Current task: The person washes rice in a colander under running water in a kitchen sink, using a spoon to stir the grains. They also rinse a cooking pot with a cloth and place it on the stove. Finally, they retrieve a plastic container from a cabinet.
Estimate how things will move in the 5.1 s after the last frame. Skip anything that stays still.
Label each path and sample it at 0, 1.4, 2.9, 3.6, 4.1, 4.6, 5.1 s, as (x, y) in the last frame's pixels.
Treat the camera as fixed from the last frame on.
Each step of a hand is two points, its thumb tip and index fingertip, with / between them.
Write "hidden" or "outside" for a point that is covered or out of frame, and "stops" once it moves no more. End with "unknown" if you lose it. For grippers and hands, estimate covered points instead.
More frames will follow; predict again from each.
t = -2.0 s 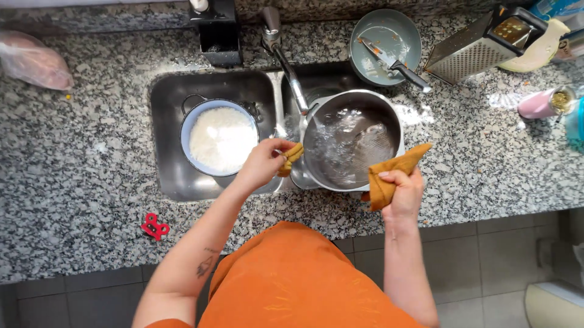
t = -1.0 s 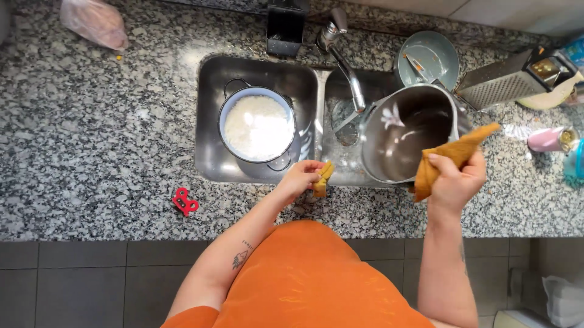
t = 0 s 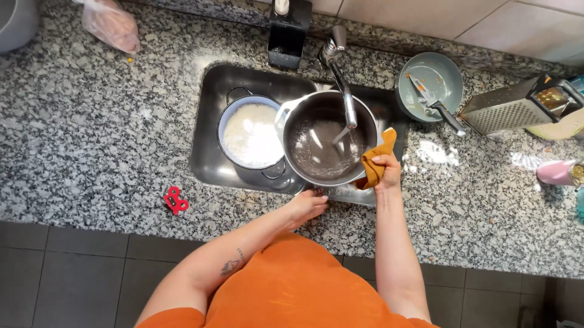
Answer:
large metal cooking pot: (329, 138) (342, 141) (334, 143) (328, 143) (348, 162) (480, 265) outside
orange cloth: (376, 162) (360, 191) (358, 189) (355, 188) (384, 209) outside outside
right hand: (374, 163)/(381, 146) (367, 177)/(368, 165) (359, 179)/(365, 174) (353, 177)/(358, 171) (377, 203)/(381, 198) (482, 323)/(484, 322) outside

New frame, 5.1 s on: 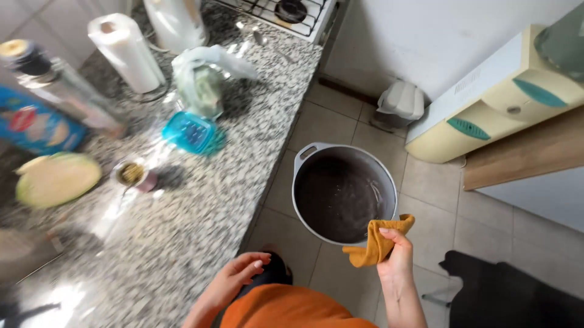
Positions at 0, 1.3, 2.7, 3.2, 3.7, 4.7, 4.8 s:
large metal cooking pot: (344, 195) (287, 2) hidden hidden hidden hidden hidden
orange cloth: (378, 241) outside (268, 94) stops
left hand: (257, 257)/(268, 255) (325, 39)/(322, 49) (400, 192)/(389, 193) unknown
right hand: (382, 228)/(387, 226) outside (344, 167)/(343, 166) outside outside outside outside

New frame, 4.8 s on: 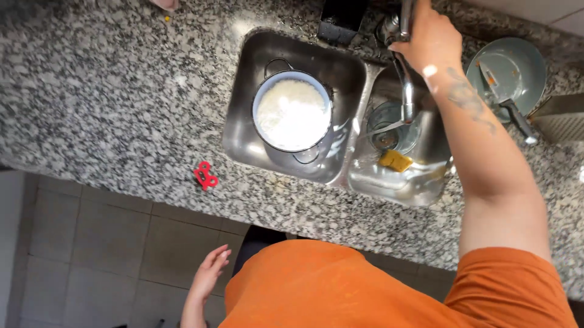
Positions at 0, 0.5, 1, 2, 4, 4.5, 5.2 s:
metal spoon: hidden hidden hidden hidden hidden (540, 303) (395, 244)
chrome swivel faucet: (402, 77) (349, 63) (363, 66) stops
left hand: (223, 254)/(227, 248) (204, 186)/(220, 180) (229, 171)/(241, 167) (252, 172)/(262, 168) unknown
right hand: (396, 42)/(421, 7) (342, 47)/(366, 68) (408, 30)/outside (425, 175)/(422, 181) outside outside (431, 304)/(423, 295)

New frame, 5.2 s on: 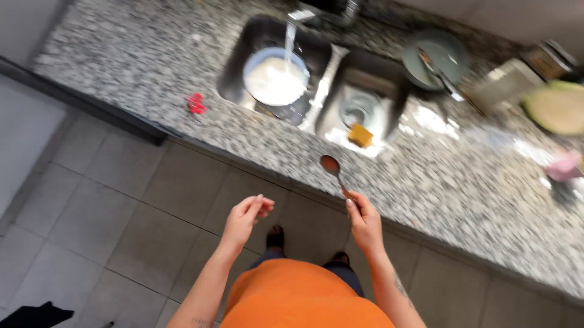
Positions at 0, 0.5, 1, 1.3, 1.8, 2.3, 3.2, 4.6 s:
metal spoon: (337, 176) (294, 67) (283, 71) (276, 73) (286, 80) (267, 58) (271, 69) (285, 84)
left hand: (261, 197)/(272, 204) (202, 140)/(211, 144) (197, 76)/(206, 80) (208, 59)/(215, 62) (211, 58)/(218, 63) (192, 61)/(200, 67) (169, 116)/(153, 97) (171, 115)/(154, 93)
right hand: (351, 200)/(345, 194) (305, 77)/(304, 70) (299, 82)/(298, 84) (287, 81)/(287, 83) (290, 87)/(290, 90) (271, 73)/(269, 74) (278, 81)/(275, 84) (289, 93)/(287, 97)

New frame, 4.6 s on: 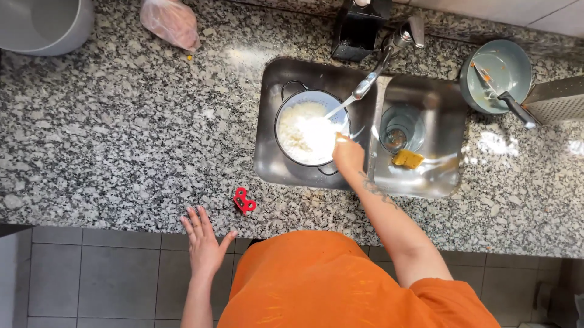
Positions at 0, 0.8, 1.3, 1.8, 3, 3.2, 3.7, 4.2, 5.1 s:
metal spoon: (332, 134) (335, 137) (340, 130) (331, 139) (334, 153) (334, 152) (321, 140) (316, 150) (328, 134)
left hand: (235, 231)/(199, 208) (236, 231)/(199, 206) (236, 231)/(198, 206) (226, 228)/(199, 208) (311, 134)/(314, 137) (309, 136)/(313, 139) (270, 171)/(265, 169) (269, 174)/(263, 174) (288, 145)/(270, 126)
right hand: (342, 147)/(337, 148) (344, 148)/(341, 141) (351, 144)/(350, 135) (345, 149)/(338, 145) (347, 161)/(343, 155) (347, 161)/(343, 154) (342, 160)/(335, 150) (334, 158)/(332, 159) (341, 150)/(342, 149)

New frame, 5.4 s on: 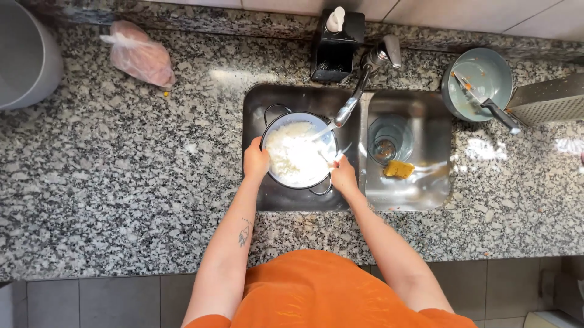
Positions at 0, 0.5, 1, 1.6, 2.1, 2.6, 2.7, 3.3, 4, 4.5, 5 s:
metal spoon: (325, 159) (317, 132) (316, 133) (314, 155) (323, 145) (314, 166) (311, 156) (319, 146) (321, 152) (316, 155) (304, 158)
left hand: (262, 152)/(261, 138) (284, 183)/(272, 183) (284, 181)/(275, 182) (285, 183)/(279, 189) (283, 184)/(279, 192) (279, 183)/(276, 188) stops
right hand: (331, 165)/(334, 165) (324, 123)/(322, 125) (316, 125)/(319, 124) (321, 161)/(324, 163) (330, 160)/(332, 157) (321, 171)/(324, 176) (317, 166)/(320, 168) (321, 158)/(324, 157) (329, 166)/(332, 167) (322, 164)/(324, 164) (311, 166)/(315, 167)

